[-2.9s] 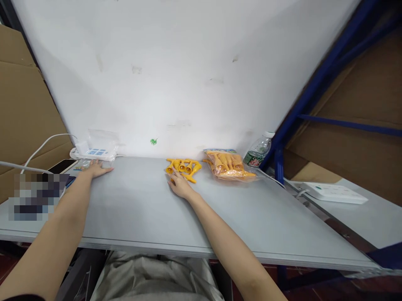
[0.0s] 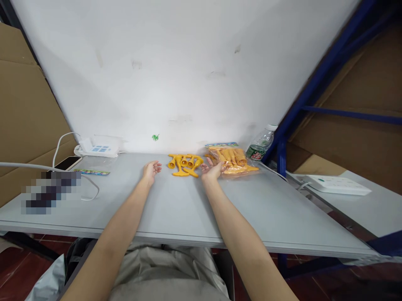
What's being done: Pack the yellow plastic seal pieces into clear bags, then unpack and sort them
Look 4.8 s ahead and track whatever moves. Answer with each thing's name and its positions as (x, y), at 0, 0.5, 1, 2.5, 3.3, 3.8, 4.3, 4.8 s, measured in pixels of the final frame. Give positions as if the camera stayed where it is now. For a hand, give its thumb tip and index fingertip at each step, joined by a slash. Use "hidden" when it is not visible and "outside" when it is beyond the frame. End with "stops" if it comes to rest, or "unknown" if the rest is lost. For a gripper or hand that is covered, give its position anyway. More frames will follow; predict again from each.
clear plastic bag with colorful header: (229, 157) (231, 159) (228, 160) (176, 162) (174, 160) stops
left hand: (157, 162)/(158, 161) (157, 163)/(158, 161) (158, 163)/(158, 161) (163, 163)/(163, 161) (160, 160)/(162, 161) (167, 163)/(163, 169) (167, 162)/(164, 165) (165, 161)/(166, 164)
right hand: (222, 161)/(216, 158) (229, 163)/(218, 160) (216, 154)/(206, 156) (182, 160)/(178, 174) (179, 161)/(179, 170) unknown

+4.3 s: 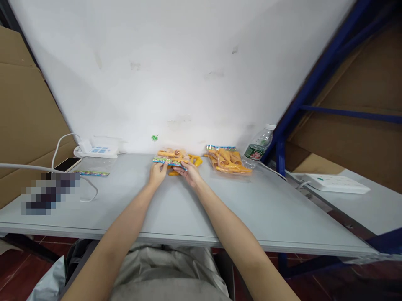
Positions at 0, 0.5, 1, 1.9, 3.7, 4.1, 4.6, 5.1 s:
left hand: (167, 162)/(164, 165) (165, 162)/(166, 164) (167, 157)/(167, 159) (162, 157)/(166, 160) (144, 145)/(158, 149) (154, 149)/(153, 151) (149, 152)/(150, 158) (149, 153)/(148, 157)
right hand: (180, 161)/(180, 161) (187, 160)/(183, 165) (185, 155)/(184, 154) (186, 154)/(182, 161) (180, 164)/(184, 169) (181, 162)/(179, 167) (184, 158)/(182, 164) (184, 158)/(181, 155)

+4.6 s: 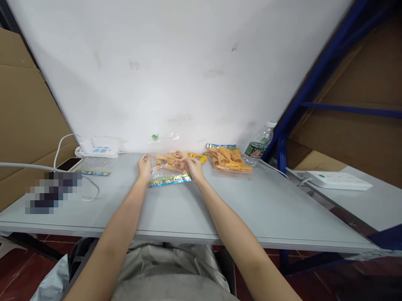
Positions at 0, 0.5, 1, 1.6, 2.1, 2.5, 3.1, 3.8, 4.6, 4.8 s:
clear plastic bag with colorful header: (168, 159) (167, 157) (167, 160) (164, 158) (169, 168) (171, 170) (178, 164) (184, 155) (150, 133) (123, 138)
left hand: (149, 151)/(150, 157) (149, 152)/(148, 156) (147, 153)/(147, 155) (144, 154)/(142, 154) (150, 152)/(149, 156) (154, 152)/(153, 155) (162, 160)/(158, 167) (163, 164)/(165, 154) (143, 153)/(155, 143) (116, 156)/(127, 148)
right hand: (184, 157)/(183, 162) (184, 156)/(181, 154) (187, 158)/(186, 161) (183, 156)/(181, 157) (185, 156)/(182, 158) (188, 155)/(189, 162) (196, 151)/(192, 156) (209, 151)/(203, 153) (195, 153)/(193, 151) (179, 164)/(176, 162)

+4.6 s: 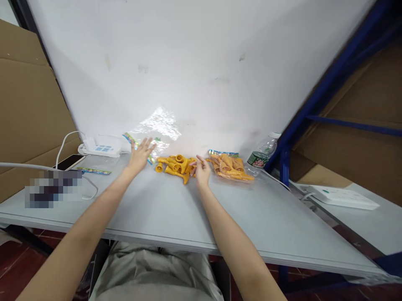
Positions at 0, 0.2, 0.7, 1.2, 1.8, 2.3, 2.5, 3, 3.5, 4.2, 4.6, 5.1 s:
clear plastic bag with colorful header: (153, 135) (126, 139) (100, 158) stops
clear plastic bag with colorful header: (229, 164) (229, 164) (229, 164) (229, 164) (229, 164) (229, 164) (229, 164) (226, 164) (206, 156) (169, 163) (164, 163) (164, 161)
left hand: (145, 155)/(157, 146) (118, 156)/(129, 149) (103, 173)/(106, 168) unknown
right hand: (197, 158)/(195, 156) (180, 168)/(177, 166) (175, 175)/(172, 171) (176, 175)/(172, 171) (176, 173)/(174, 170) (219, 162)/(212, 166) (226, 167)/(217, 168) (219, 162)/(210, 164) (206, 156)/(196, 157) (190, 152)/(190, 159) (175, 163)/(173, 167) (171, 166)/(174, 161)

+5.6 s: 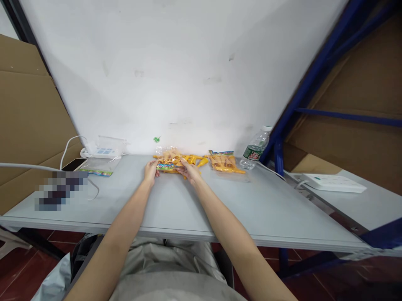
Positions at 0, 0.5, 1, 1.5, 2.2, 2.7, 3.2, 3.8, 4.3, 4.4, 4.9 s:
clear plastic bag with colorful header: (168, 159) (170, 159) (170, 159) (170, 156) (168, 147) (177, 127) (170, 156) (172, 165) (172, 156) (173, 156) (170, 160)
left hand: (159, 160)/(157, 160) (161, 157)/(156, 156) (161, 157)/(158, 153) (160, 151)/(158, 147) (158, 135)/(158, 133) (150, 117)/(154, 123) (155, 143)/(151, 151) (160, 155)/(156, 165) (158, 155)/(158, 159) (160, 156)/(158, 161) (157, 153)/(157, 158)
right hand: (179, 160)/(183, 162) (181, 155)/(181, 160) (175, 157)/(177, 160) (175, 154)/(175, 158) (172, 136)/(174, 143) (180, 133)/(181, 142) (183, 159)/(186, 164) (187, 156)/(185, 157) (185, 157)/(183, 155) (187, 155)/(185, 156) (185, 155)/(183, 161)

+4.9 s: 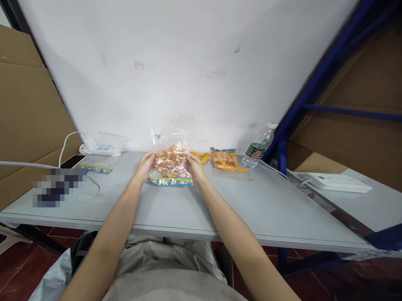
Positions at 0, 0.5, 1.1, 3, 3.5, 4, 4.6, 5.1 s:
clear plastic bag with colorful header: (171, 157) (166, 162) (166, 162) (102, 157) (104, 157) (102, 162) stops
left hand: (157, 150)/(157, 155) (149, 148)/(150, 155) (146, 150)/(147, 153) (110, 164)/(107, 164) (122, 163)/(122, 154) (169, 168)/(163, 156) (169, 168)/(163, 156) (166, 165)/(162, 156)
right hand: (186, 152)/(184, 158) (181, 155)/(177, 156) (180, 156)/(177, 156) (168, 171)/(170, 170) (171, 172)/(170, 170) (195, 156)/(195, 161) (217, 163)/(214, 163) (222, 161)/(217, 161)

